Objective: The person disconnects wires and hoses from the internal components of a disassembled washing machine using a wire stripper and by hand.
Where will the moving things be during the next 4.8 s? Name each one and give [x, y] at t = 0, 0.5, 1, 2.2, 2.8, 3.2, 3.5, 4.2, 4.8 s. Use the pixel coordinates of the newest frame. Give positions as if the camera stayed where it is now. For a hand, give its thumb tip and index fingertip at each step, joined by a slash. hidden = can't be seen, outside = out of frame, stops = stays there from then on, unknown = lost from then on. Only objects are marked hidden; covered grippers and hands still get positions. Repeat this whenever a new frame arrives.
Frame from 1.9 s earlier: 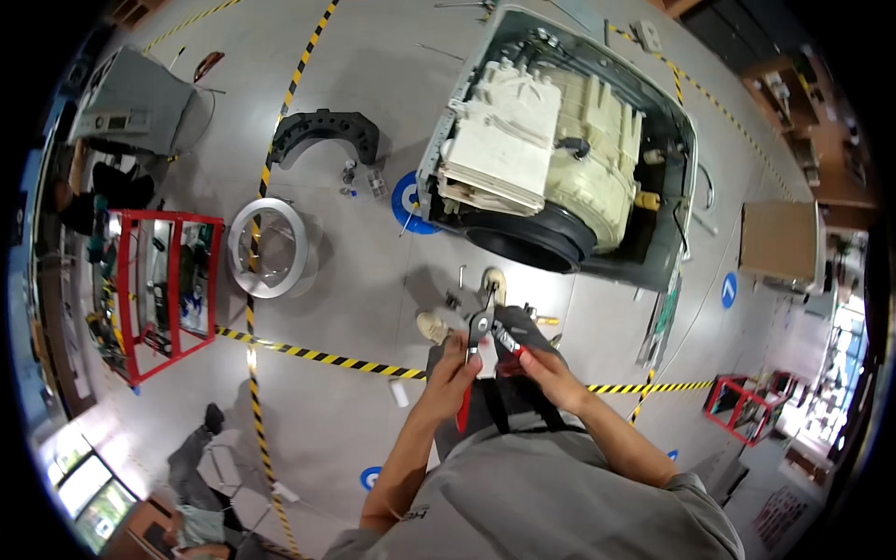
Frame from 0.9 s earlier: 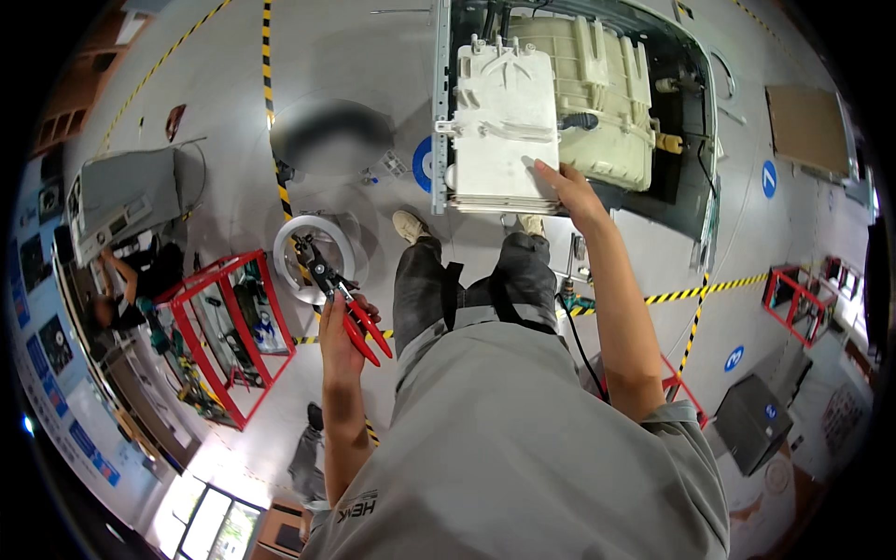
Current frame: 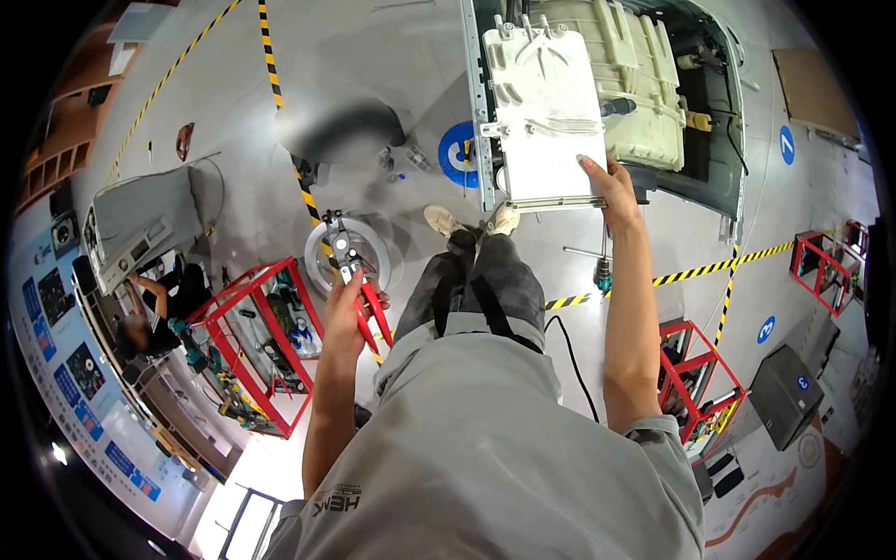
red-handled pliers: [351, 274] [355, 277] [354, 281] [361, 277] [278, 253] [247, 205] [283, 158] outside outside
left hand: [355, 272]/[366, 272] [363, 276]/[374, 277] [362, 277]/[371, 280] [366, 272]/[373, 272] [279, 241]/[292, 243] [245, 202]/[263, 203] [268, 148]/[305, 156] outside outside
right hand: [584, 159]/[582, 154] [580, 159]/[578, 155] [579, 159]/[577, 155] [572, 152]/[579, 148] [600, 251]/[600, 247] [409, 240]/[418, 231] [289, 217]/[301, 201] outside [561, 5]/[571, 5]

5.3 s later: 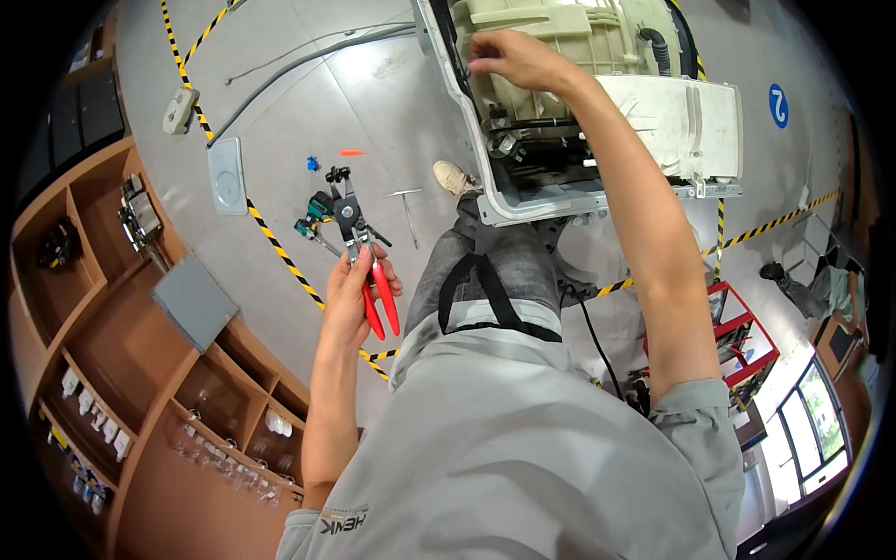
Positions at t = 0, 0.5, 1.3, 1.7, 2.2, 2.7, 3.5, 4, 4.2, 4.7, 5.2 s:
red-handled pliers: [361, 249] [421, 171] [444, 154] [464, 178] [448, 188] [404, 191] [394, 205] [397, 207] [398, 209] [402, 209] [389, 211]
long black-wrapped wire with white connectors: hidden [504, 80] [515, 153] [521, 148] [499, 157] [477, 157] [464, 157] [466, 157] [466, 158] [469, 164] [459, 164]
left hand: [363, 246]/[380, 254] [439, 174]/[445, 178] [474, 159]/[466, 158] [497, 206]/[487, 194] [485, 218]/[471, 198] [439, 215]/[426, 197] [425, 224]/[414, 210] [428, 226]/[417, 211] [429, 228]/[418, 213] [431, 229]/[421, 213] [409, 233]/[401, 218]
right hand: [463, 66]/[473, 57] [524, 91]/[517, 104] [519, 163]/[508, 167] [522, 161]/[512, 160] [507, 175]/[489, 174] [502, 105]/[503, 91] [504, 84]/[499, 81] [492, 104]/[491, 99] [506, 96]/[511, 90] [512, 97]/[502, 96] [510, 92]/[504, 86]

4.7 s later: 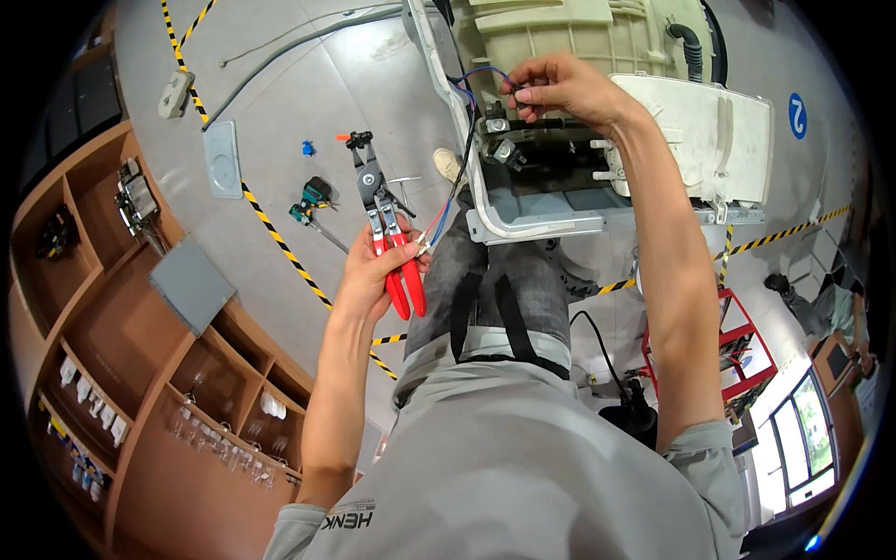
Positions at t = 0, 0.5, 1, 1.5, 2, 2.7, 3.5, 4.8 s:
red-handled pliers: [384, 221] [369, 221] [370, 219] [373, 224] [380, 227] [386, 226] [395, 221] [445, 207]
long black-wrapped wire with white connectors: [462, 171] [452, 169] [440, 184] [412, 187] [416, 181] [429, 184] [471, 186] [496, 166]
short blue and red wires with black connectors: [489, 70] [490, 67] [488, 68] [481, 60] [478, 64] [474, 67] [473, 81] [475, 80]
left hand: [415, 245]/[405, 224] [390, 248]/[384, 228] [376, 251]/[377, 235] [375, 251]/[375, 236] [385, 257]/[384, 241] [391, 257]/[391, 240] [405, 264]/[404, 236] [465, 250]/[463, 231]
right hand: [516, 93]/[505, 91] [514, 87]/[507, 80] [507, 85]/[500, 78] [501, 76]/[502, 78] [498, 80]/[489, 81] [490, 79]/[488, 82] [513, 181]/[485, 96] [526, 157]/[532, 109]

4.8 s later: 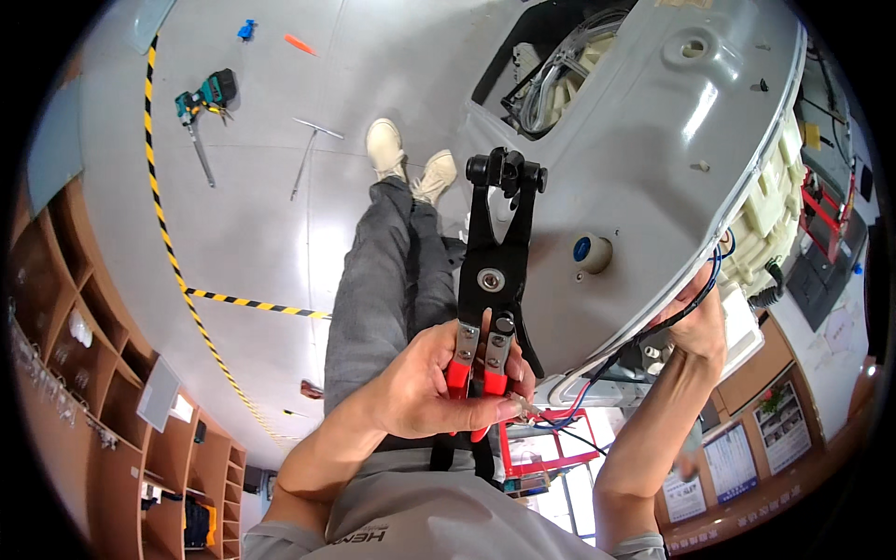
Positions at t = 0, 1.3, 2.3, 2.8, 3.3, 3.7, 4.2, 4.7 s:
red-handled pliers: [489, 308] [509, 294] [424, 254] [414, 282] [427, 319] [432, 314] [431, 306] [429, 304]
long black-wrapped wire with white connectors: [637, 339] [604, 363] [585, 330] [549, 302] [525, 290] [534, 284] [525, 277] [510, 278]
short blue and red wires with black connectors: [728, 242] [728, 242] [728, 242] [728, 242] [730, 245] [737, 225] stops
left hand: [515, 415]/[511, 373] [515, 395]/[518, 354] [456, 345]/[459, 302] [433, 374]/[430, 317] [441, 403]/[438, 352] [447, 396]/[445, 345] [447, 389]/[443, 335] [445, 390]/[432, 331]
right hand: [636, 316]/[640, 234] [686, 282]/[689, 252] [623, 304]/[628, 246] [654, 358]/[661, 348] [675, 270]/[677, 240] [699, 226]/[684, 218] [701, 221]/[684, 214] [701, 217]/[680, 207]

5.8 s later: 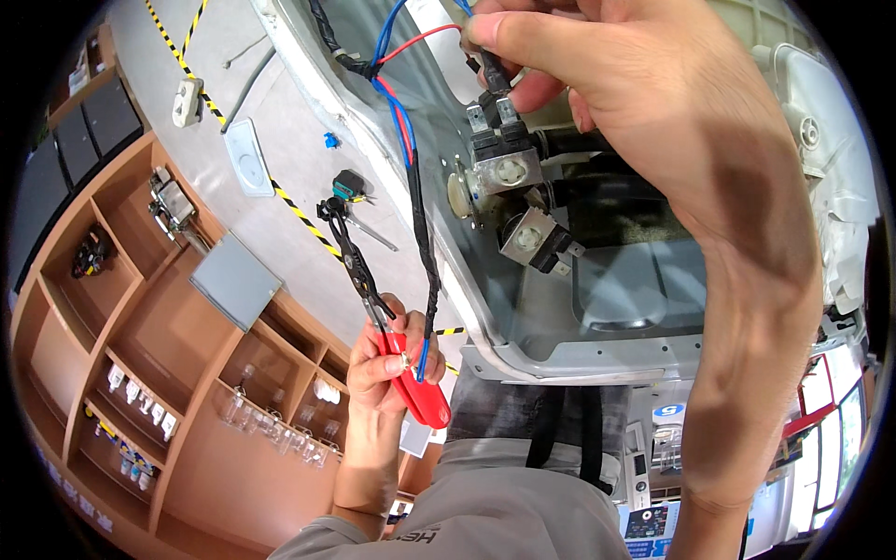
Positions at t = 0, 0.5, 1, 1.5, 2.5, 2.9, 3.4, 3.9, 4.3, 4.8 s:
red-handled pliers: [378, 312] [380, 307] [378, 308] [377, 297] stops
long black-wrapped wire with white connectors: [423, 245] [436, 240] [465, 237] [468, 240] [464, 245] [462, 245] [466, 248] [484, 243] stops
short blue and red wires with black connectors: [434, 20] [443, 3] [442, 8] [457, 30] [462, 44] [461, 37] [464, 43] [458, 25] [435, 17] [436, 17]
left hand: [393, 365]/[392, 322] [396, 362]/[397, 314] [398, 359]/[398, 317] [397, 354]/[397, 306] [389, 348]/[393, 306] stops
right hand: [506, 7]/[523, 55] [473, 12]/[485, 51] [506, 22]/[507, 44] [503, 70]/[523, 80] [514, 159]/[566, 148] [495, 167]/[533, 153] [513, 156]/[543, 156] [539, 82]/[541, 82] [489, 83]/[494, 86] [489, 75]/[498, 86]

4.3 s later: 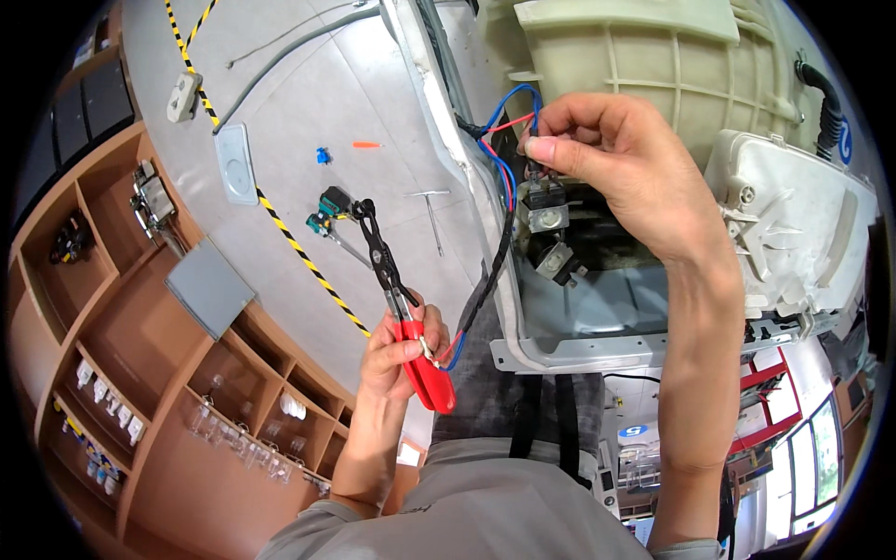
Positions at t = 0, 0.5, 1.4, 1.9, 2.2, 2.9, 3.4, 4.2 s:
short blue and red wires with black connectors: [518, 102] [519, 101] [525, 94] [528, 111] [538, 105] [532, 96] [521, 94] [518, 91]
right hand: [534, 149]/[531, 147] [535, 143]/[533, 148] [564, 115]/[554, 122] [548, 139]/[544, 122] [568, 139]/[573, 131] [549, 134]/[537, 116] [523, 140]/[514, 137] [517, 136]/[513, 132]

